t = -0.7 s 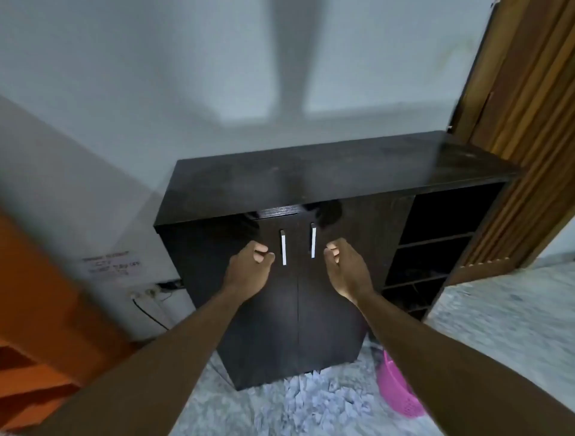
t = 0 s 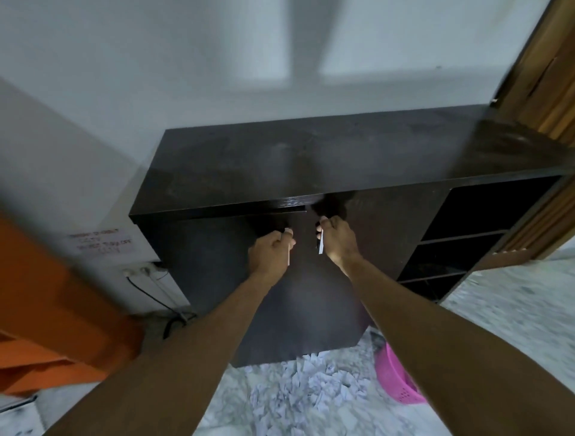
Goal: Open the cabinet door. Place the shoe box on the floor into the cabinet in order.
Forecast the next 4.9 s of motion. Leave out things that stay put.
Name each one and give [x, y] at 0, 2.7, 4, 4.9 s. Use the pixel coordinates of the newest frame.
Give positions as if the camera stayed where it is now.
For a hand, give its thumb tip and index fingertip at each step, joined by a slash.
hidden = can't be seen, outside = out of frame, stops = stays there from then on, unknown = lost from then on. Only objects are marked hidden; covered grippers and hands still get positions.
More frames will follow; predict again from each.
left dark cabinet door: [247, 274] outside stops
right dark cabinet door: [355, 274] [430, 312] stops
left hand: [288, 229]/[295, 247] outside outside outside
right hand: [322, 216]/[317, 230] outside outside outside

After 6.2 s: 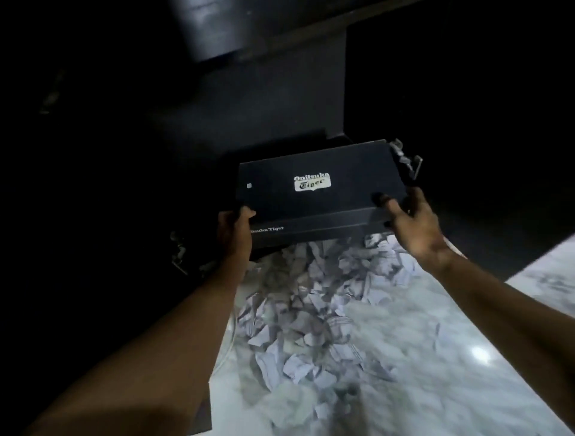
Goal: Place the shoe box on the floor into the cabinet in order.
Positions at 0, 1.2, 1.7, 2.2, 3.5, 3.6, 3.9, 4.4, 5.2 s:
dark gray Onitsuka Tiger shoe box: [314, 191] [199, 196] stops
brown shoe box with diamond logo: hidden hidden hidden hidden [362, 188] [319, 168] [239, 166] [230, 174] hidden
left hand: [251, 208]/[246, 213] [287, 221]/[281, 218] outside outside [271, 198]/[275, 203] [242, 185]/[244, 195] [184, 195]/[176, 198] [200, 205]/[172, 205] outside
right hand: [376, 195]/[389, 189] [379, 221]/[382, 210] outside unknown

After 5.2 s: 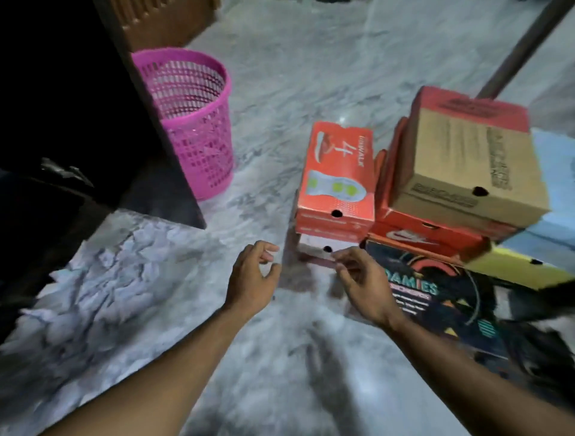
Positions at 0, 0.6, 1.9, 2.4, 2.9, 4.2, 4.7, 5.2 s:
black Foamies shoe box: [431, 297] [441, 301] outside outside outside hidden outside outside
orange GoWalk 4 shoe box: [337, 175] [337, 175] [337, 175] hidden hidden [314, 190] [242, 263] [125, 283]
left hand: [275, 267]/[279, 256] [376, 303]/[370, 285] outside outside outside [279, 197]/[278, 201] [150, 284]/[161, 289] outside/[3, 349]
right hand: [339, 265]/[335, 262] [485, 335]/[502, 329] [83, 246]/[82, 213] outside outside [341, 193]/[357, 201] [275, 232]/[294, 225] [123, 255]/[170, 230]

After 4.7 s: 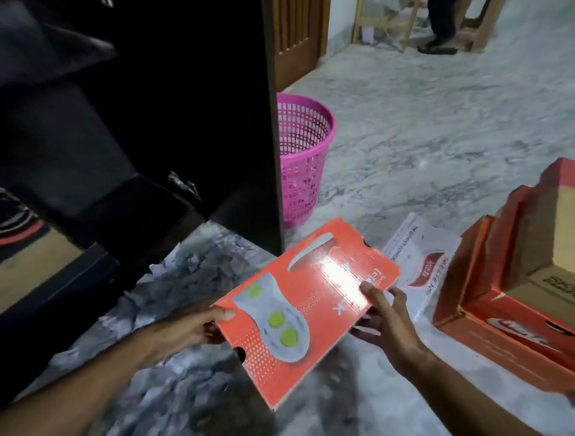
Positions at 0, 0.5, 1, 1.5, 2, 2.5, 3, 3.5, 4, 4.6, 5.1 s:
orange GoWalk 4 shoe box: [305, 301] [192, 292] [148, 236] [136, 200] [135, 205] stops
white Skechers Arch Fit shoe box: [422, 261] [422, 261] [422, 261] [422, 261] [422, 261] [422, 261] [394, 268] [335, 309] [178, 323] [103, 210] [67, 177]
left hand: [227, 306]/[233, 311] [86, 335]/[104, 329] [99, 281]/[102, 280] [121, 236]/[128, 240] [173, 254]/[175, 259] [323, 277]/[326, 276] [367, 280]/[362, 282] [282, 315]/[288, 302] [150, 280]/[168, 283] [74, 203]/[97, 218] [73, 200]/[95, 217]
right hand: [359, 288]/[375, 281] [215, 275]/[253, 256] [152, 253]/[167, 263] [176, 221]/[172, 217] [199, 241]/[193, 236] [379, 287]/[382, 276] [398, 300]/[409, 304] [385, 286]/[393, 285] [202, 257]/[212, 235] [154, 223]/[156, 222] [125, 167]/[151, 187]

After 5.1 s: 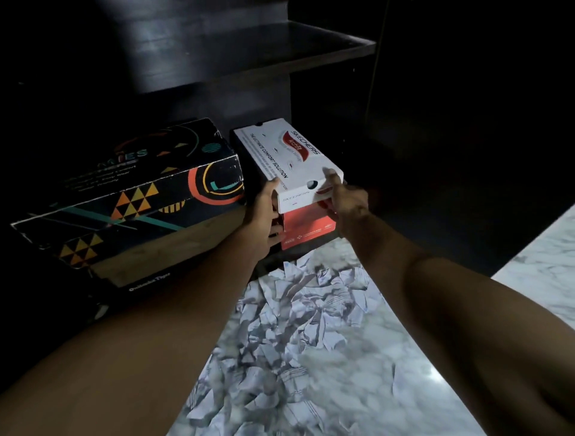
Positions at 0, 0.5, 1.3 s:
left hand: [279, 182]/[284, 203] [346, 224]/[336, 226] outside
right hand: [327, 163]/[328, 189] [408, 254]/[394, 254] unknown

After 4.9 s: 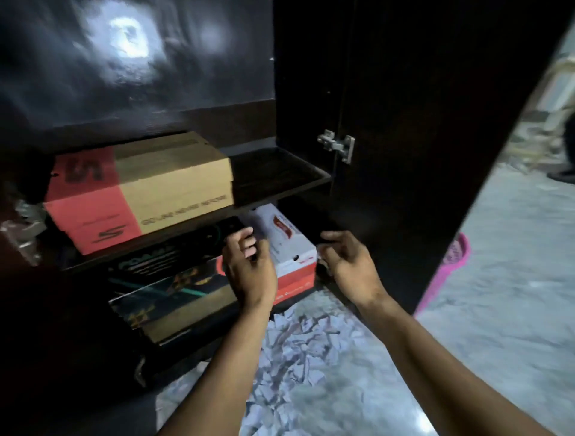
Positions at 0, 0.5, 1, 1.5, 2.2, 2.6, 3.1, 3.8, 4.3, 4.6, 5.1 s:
red-orange Nike shoe box: outside outside outside outside outside [431, 398] [277, 186] [100, 92] [109, 126] [109, 126] hidden
left hand: [263, 240]/[255, 231] [509, 365]/[508, 362] outside outside [464, 345]/[456, 362] [347, 280]/[351, 291] [147, 158]/[168, 164] [14, 122]/outside [110, 173]/[85, 172] [289, 208]/[285, 203] [518, 366]/[517, 359]
right hand: [319, 246]/[319, 237] outside outside outside outside [481, 325]/[448, 310] [433, 264]/[382, 241] [213, 79]/[222, 103] [249, 149]/[253, 149] [348, 218]/[343, 211] outside

